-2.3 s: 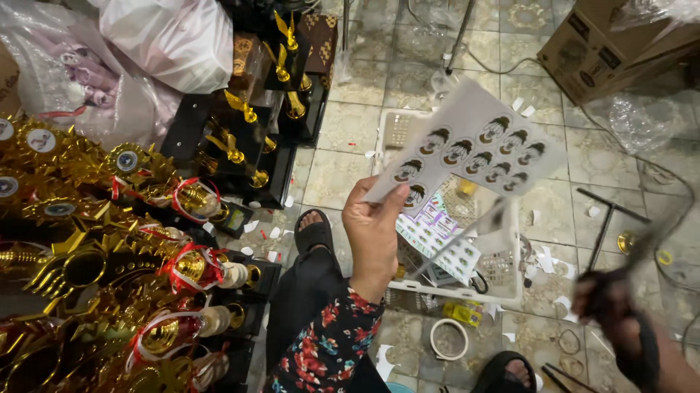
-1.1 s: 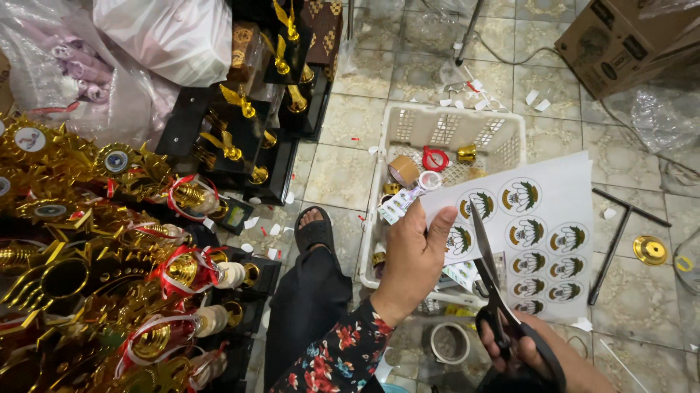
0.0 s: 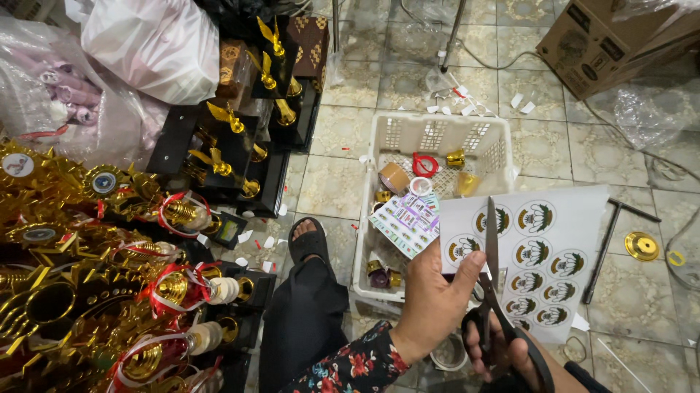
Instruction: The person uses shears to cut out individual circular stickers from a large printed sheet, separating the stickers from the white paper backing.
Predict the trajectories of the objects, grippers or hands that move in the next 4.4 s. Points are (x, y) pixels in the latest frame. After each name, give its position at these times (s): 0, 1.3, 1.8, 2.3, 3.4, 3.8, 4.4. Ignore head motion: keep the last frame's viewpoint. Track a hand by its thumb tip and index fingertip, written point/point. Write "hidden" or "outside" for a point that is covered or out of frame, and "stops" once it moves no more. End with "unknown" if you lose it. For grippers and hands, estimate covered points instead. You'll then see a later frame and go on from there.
black-handled shears: (491, 295) (508, 296) (512, 300) (519, 307) (500, 294) (507, 301) (497, 298)
white sheet of round logo stickers: (530, 257) (529, 260) (527, 275) (520, 281) (504, 274) (497, 276) (494, 274)
left hand: (480, 249)/(478, 234) (486, 260)/(484, 257) (485, 266)/(478, 265) (483, 272)/(478, 259) (485, 254)/(480, 248) (481, 258)/(477, 255) (476, 249)/(468, 245)
right hand: (520, 344)/(471, 344) (552, 341)/(501, 353) (560, 345)/(515, 362) (565, 347)/(525, 371) (535, 339)/(494, 352) (547, 342)/(508, 359) (528, 342)/(494, 354)

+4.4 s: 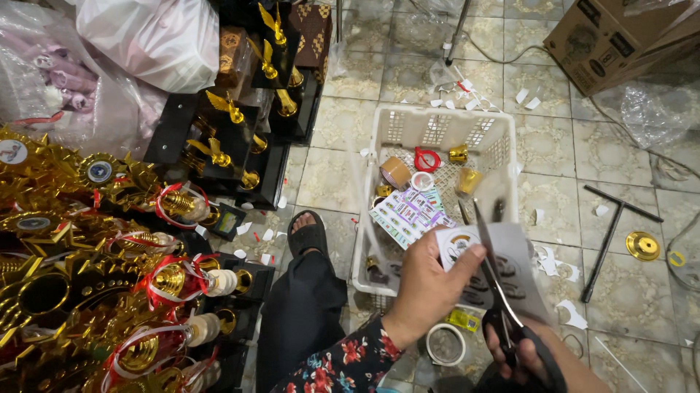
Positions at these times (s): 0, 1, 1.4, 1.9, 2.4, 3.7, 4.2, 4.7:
white sheet of round logo stickers: (498, 273) (481, 272) (431, 250) (426, 246) (411, 236) (404, 242) (397, 243) (413, 251)
left hand: (480, 248)/(472, 243) (490, 253)/(480, 260) (499, 262)/(485, 264) (496, 268)/(477, 272) (494, 271)/(474, 275) (497, 264)/(485, 262) (494, 270)/(484, 267) (489, 253)/(471, 260)
right hand: (530, 342)/(494, 352) (529, 346)/(498, 352) (546, 348)/(494, 352) (552, 353)/(503, 361) (542, 345)/(502, 344) (544, 345)/(491, 353) unknown

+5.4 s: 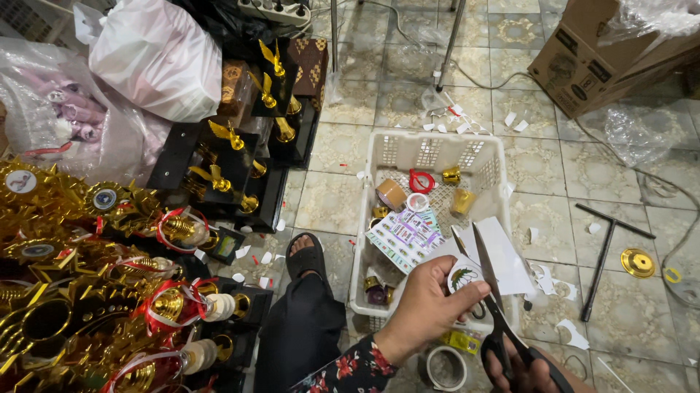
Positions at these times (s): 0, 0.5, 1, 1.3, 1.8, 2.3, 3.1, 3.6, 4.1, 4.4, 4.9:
white sheet of round logo stickers: (494, 259) (496, 270) (492, 273) (496, 260) (502, 276) (497, 279) (501, 287) (500, 286) (499, 285) (510, 285) (511, 298)
round cut-out logo sticker: (466, 281) (463, 284) (459, 283) (453, 268) (459, 277) (455, 273) (460, 283) (460, 282) (462, 275) stops
left hand: (489, 283)/(479, 282) (486, 294)/(481, 289) (479, 295)/(482, 285) (471, 266)/(463, 264) (480, 279)/(469, 281) (473, 277)/(463, 270) (481, 293)/(479, 286) (482, 290)/(479, 290) (482, 280)/(454, 276) (482, 281)/(472, 268) (481, 281)/(470, 278)

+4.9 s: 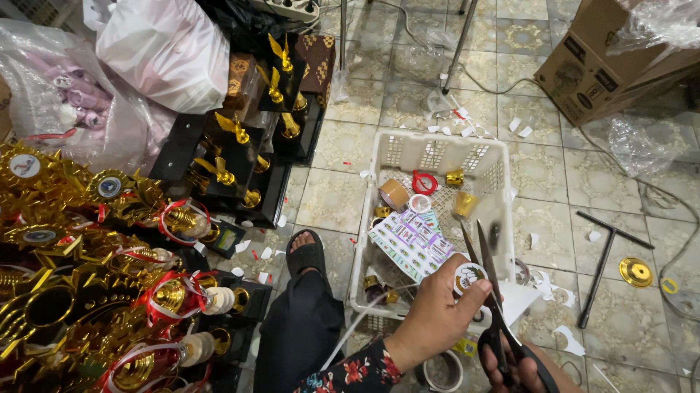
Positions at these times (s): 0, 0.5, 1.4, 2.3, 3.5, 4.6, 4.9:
black-handled shears: (495, 313) (599, 330) (694, 332) (645, 309) (500, 316) stops
white sheet of round logo stickers: (516, 300) (506, 283) (589, 298) (536, 223) (397, 197) (411, 209) (424, 204)
round cut-out logo sticker: (470, 278) (472, 281) (433, 257) hidden hidden hidden hidden
left hand: (487, 282)/(476, 279) (492, 286)/(488, 283) (434, 242)/(430, 239) (555, 384)/(535, 294) (468, 295)/(462, 259) (455, 287)/(459, 262) (471, 269)/(454, 233)
right hand: (532, 361)/(488, 369) (520, 336)/(533, 318) (654, 310)/(680, 311) (577, 304)/(583, 301) (524, 373)/(483, 378) (521, 370)/(481, 373) (528, 367)/(484, 372)

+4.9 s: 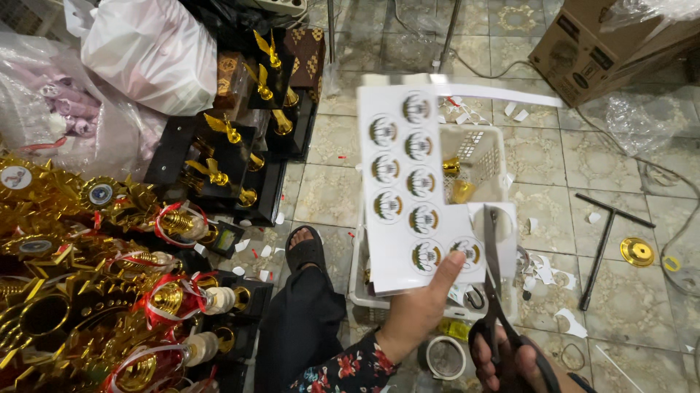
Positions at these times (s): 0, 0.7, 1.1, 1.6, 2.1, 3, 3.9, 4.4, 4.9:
black-handled shears: (493, 302) (498, 302) (506, 306) (512, 315) (499, 317) (508, 314) (488, 305) (500, 305) (499, 305)
white sheet of round logo stickers: (413, 196) (420, 194) (436, 195) (440, 195) (440, 185) (476, 206) (503, 196) (521, 213) (522, 214)
left hand: (462, 260)/(446, 223) (464, 263)/(455, 236) (471, 266)/(453, 225) (469, 270)/(452, 225) (456, 261)/(437, 216) (473, 285)/(461, 232) (476, 260)/(475, 256) (484, 274)/(480, 274) (483, 271)/(479, 265)
right hand: (525, 354)/(483, 361) (534, 354)/(493, 364) (549, 352)/(503, 367) (558, 362)/(523, 379) (542, 364)/(504, 372) (559, 361)/(512, 375) (504, 351)/(473, 347) (542, 356)/(492, 364) (536, 359)/(495, 367)

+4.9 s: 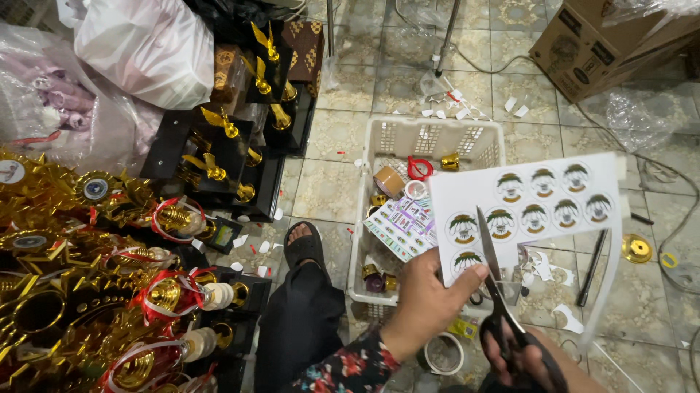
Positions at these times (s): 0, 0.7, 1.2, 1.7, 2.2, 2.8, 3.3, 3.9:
black-handled shears: (499, 301) (496, 303) (499, 307) (485, 294) (493, 296) (498, 301) (501, 304) (493, 294)
white sheet of round logo stickers: (523, 210) (554, 251) (553, 264) (539, 257) (544, 281) (528, 279) (521, 277) (522, 280)
left hand: (484, 266)/(479, 261) (486, 269)/(482, 257) (482, 274)/(479, 264) (475, 248)/(471, 234) (485, 261)/(484, 246) (485, 267)/(481, 259) (477, 274)/(475, 269) (481, 259)/(480, 246)
right hand: (536, 355)/(494, 363) (537, 352)/(485, 358) (548, 357)/(505, 377) (506, 343)/(474, 349) (532, 340)/(478, 348) (540, 345)/(497, 361) (550, 351)/(510, 371) (530, 340)/(480, 346)

